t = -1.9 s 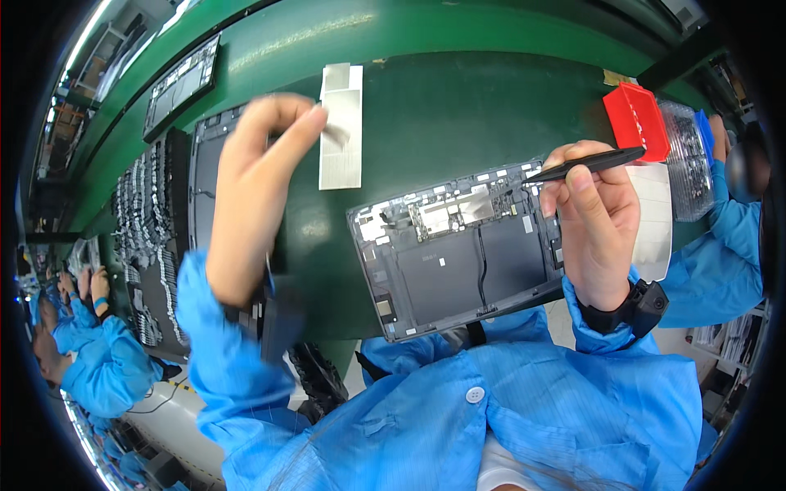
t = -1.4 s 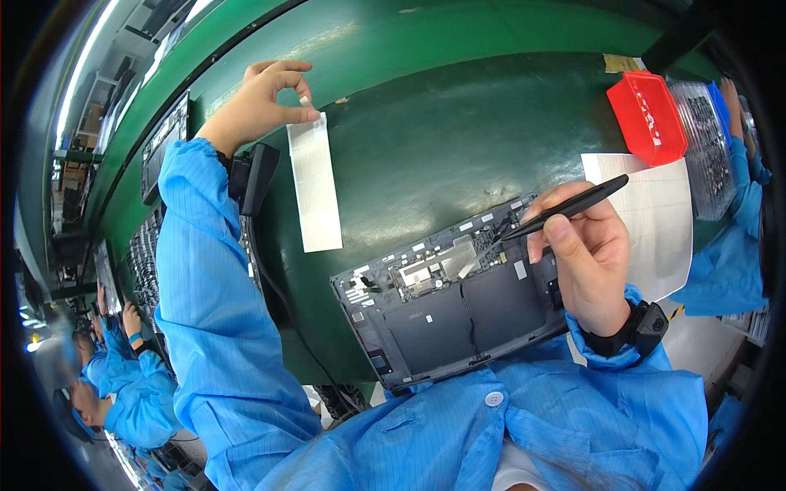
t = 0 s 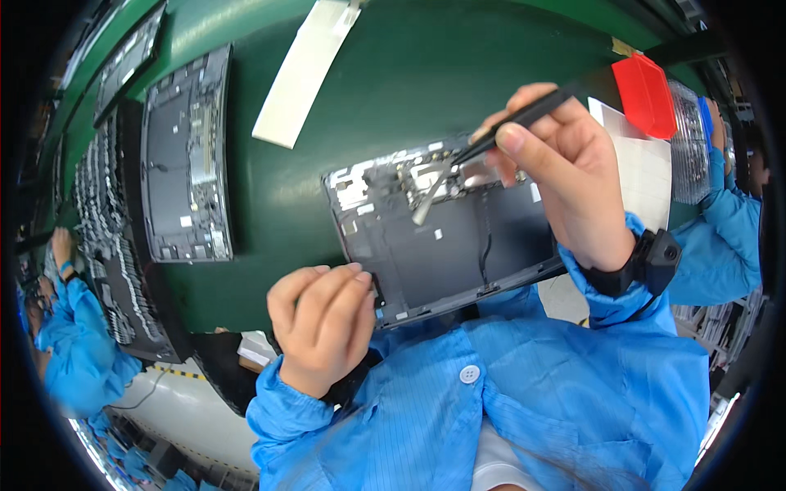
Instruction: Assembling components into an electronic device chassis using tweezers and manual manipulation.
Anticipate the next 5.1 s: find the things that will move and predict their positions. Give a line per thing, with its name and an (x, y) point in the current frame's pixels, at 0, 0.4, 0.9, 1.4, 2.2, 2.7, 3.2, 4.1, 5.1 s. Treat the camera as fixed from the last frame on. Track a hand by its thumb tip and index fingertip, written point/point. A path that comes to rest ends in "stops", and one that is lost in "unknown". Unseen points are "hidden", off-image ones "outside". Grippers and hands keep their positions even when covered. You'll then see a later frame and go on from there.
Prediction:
black tweezers: (516, 123) (407, 141) (417, 104) (511, 117) (404, 152) (391, 125) (398, 139) (409, 156) (419, 197)
open gray tablet chassis: (442, 231) (428, 242) stops
thin silver tape strip: (431, 196) (365, 243) (369, 206) (433, 209) (358, 250) (346, 223) (350, 216) stops
left hand: (355, 292)/(360, 277) (368, 276)/(353, 270) (360, 264)/(326, 235) (320, 227)/(322, 222) (303, 293)/(303, 265) (336, 268)/(333, 253) (345, 258)/(353, 249) (359, 251)/(359, 237) (359, 250)/(354, 239)
right hand: (514, 128)/(506, 102) (395, 164)/(389, 119) (411, 122)/(417, 81) (521, 129)/(494, 84) (399, 165)/(406, 104) (387, 147)/(386, 106) (378, 174)/(366, 123) (375, 191)/(358, 152) (398, 203)/(390, 180)

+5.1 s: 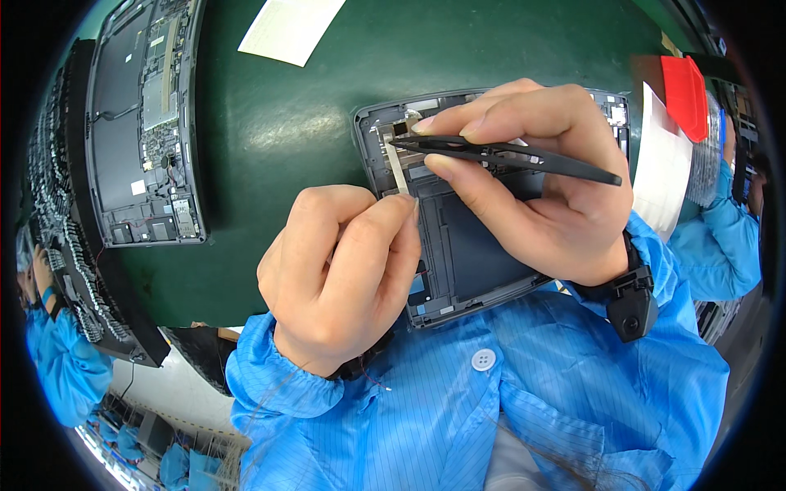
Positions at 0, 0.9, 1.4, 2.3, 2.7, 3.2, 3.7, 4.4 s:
black tweezers: (506, 156) (499, 184) (498, 188) (488, 179) (553, 195) (647, 260) (706, 234) (650, 126)
open gray tablet chassis: (479, 211) (479, 211) (479, 211) (479, 211) (479, 211) (507, 186) (506, 160) (506, 160)
left hand: (391, 216)/(394, 205) (390, 216)/(390, 201) (391, 213)/(385, 200) (429, 283)/(401, 198) (417, 241)/(397, 144) (384, 195)/(344, 121) outside (600, 227)/(621, 178)
right hand: (460, 157)/(478, 125) (440, 170)/(463, 146) (433, 172)/(459, 146) (438, 172)/(452, 150) (514, 186)/(549, 171) (628, 252)/(643, 245) (705, 231)/(705, 223) (644, 127)/(646, 113)

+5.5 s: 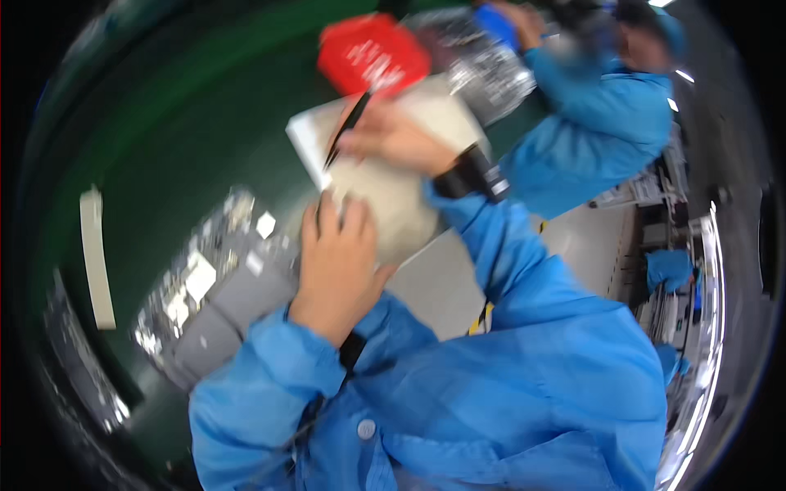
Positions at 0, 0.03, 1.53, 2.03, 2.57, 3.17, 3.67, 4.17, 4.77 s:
black tweezers: (348, 128) (348, 126) (334, 139) (335, 139) (339, 138) (338, 137) (343, 133) (346, 134) (358, 122)
left hand: (385, 265)/(362, 206) (386, 264)/(364, 203) (380, 287)/(360, 218) (379, 286)/(360, 217) (381, 284)/(359, 218) (381, 281)/(359, 217) (385, 281)/(364, 215) (381, 281)/(362, 217) (376, 262)/(363, 225)
right hand: (326, 164)/(320, 150) (333, 152)/(328, 137) (339, 149)/(331, 128) (339, 148)/(333, 127) (342, 150)/(333, 129) (340, 150)/(333, 129) (347, 142)/(342, 120) (349, 144)/(343, 122) (357, 128)/(353, 118)

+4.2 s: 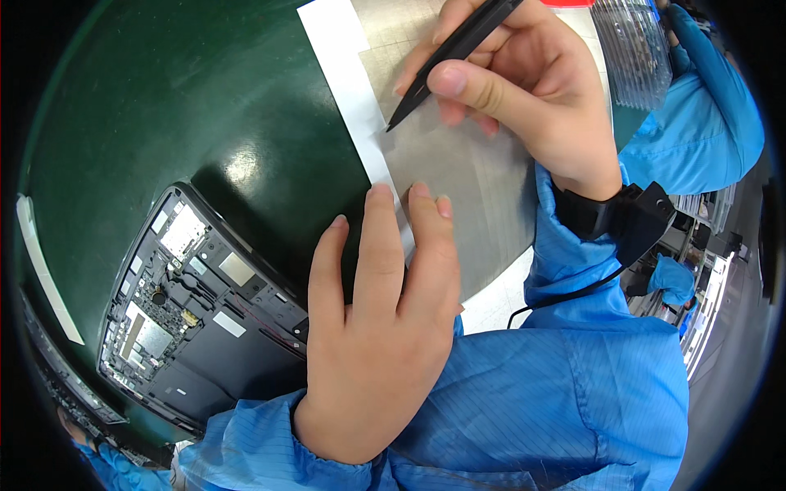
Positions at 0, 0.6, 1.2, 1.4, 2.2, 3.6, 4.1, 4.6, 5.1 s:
black tweezers: (452, 56) (484, 38) (105, 385) (97, 364) (107, 341) (86, 361) (393, 321) (484, 306) (175, 246)
open gray tablet chassis: (205, 315) (205, 315) (208, 336) (208, 344) (211, 350) (223, 325) (217, 302) (204, 308) (239, 330)
thin silver tape strip: (398, 153) (405, 139) (120, 396) (117, 385) (123, 359) hidden hidden hidden hidden
left hand: (429, 303)/(430, 215) (435, 298)/(429, 231) (199, 424)/(167, 413) (184, 412)/(147, 400) (191, 412)/(142, 403) (196, 393)/(108, 350) (167, 366)/(90, 346) (152, 372)/(98, 354) (76, 249)/(97, 213)
right hand: (454, 81)/(450, 27) (480, 52)/(471, 25) (102, 387)/(97, 373) (95, 367)/(93, 351) (105, 346)/(98, 323) (88, 367)/(72, 341) (363, 335)/(363, 278) (465, 313)/(478, 277) (173, 256)/(177, 227)

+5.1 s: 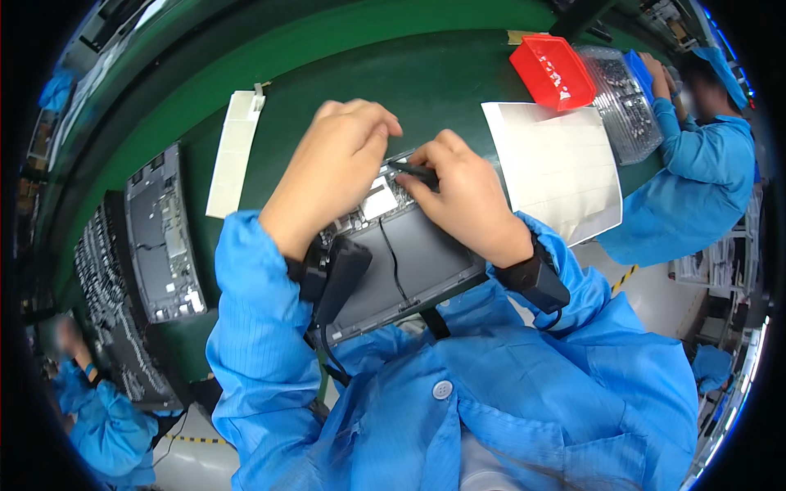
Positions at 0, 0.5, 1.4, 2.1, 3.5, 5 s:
black tweezers: (415, 172) (469, 172) (441, 191) (435, 206) (597, 73) (476, 231)
open gray tablet chassis: (387, 252) (387, 252) (387, 252) (387, 252) (401, 244) (402, 242)
left hand: (380, 131)/(388, 131) (425, 173)/(424, 164) (414, 170)/(412, 163) (413, 176)/(414, 165) (418, 173)/(415, 167) (386, 141)/(382, 130)
right hand: (413, 175)/(421, 165) (460, 172)/(445, 157) (431, 173)/(433, 160) (434, 183)/(440, 169) (581, 70)/(590, 68) (456, 197)/(445, 180)

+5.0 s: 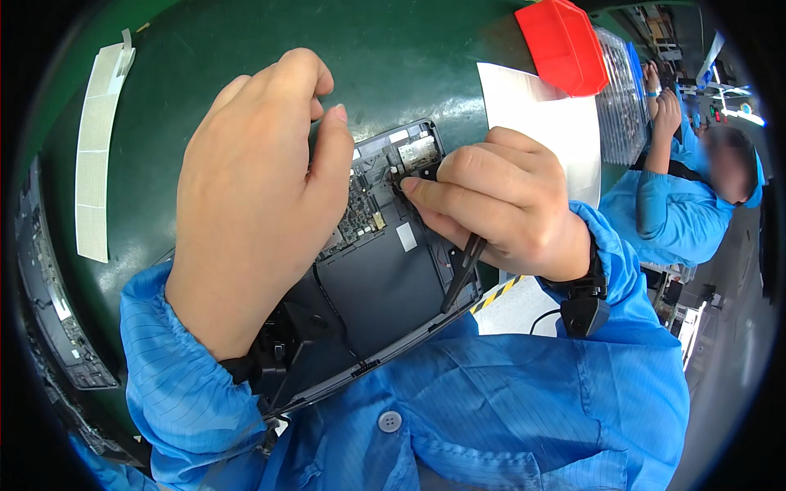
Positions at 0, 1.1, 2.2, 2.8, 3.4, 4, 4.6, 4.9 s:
black tweezers: (464, 270) (499, 239) (498, 155) (431, 107) (482, 148) (469, 147) stops
left hand: (325, 113)/(319, 92) (333, 110)/(334, 100) (347, 119)/(327, 122) (349, 117)/(332, 118) (346, 122)/(330, 125) (345, 120)/(332, 125) (339, 120)/(329, 127) (343, 122)/(325, 130)
right hand: (431, 206)/(422, 186) (443, 207)/(429, 174) (442, 182)/(426, 121) (391, 169)/(441, 135) (484, 143)/(457, 128) (439, 149)/(433, 135) (441, 148)/(433, 135) (428, 157)/(424, 145)

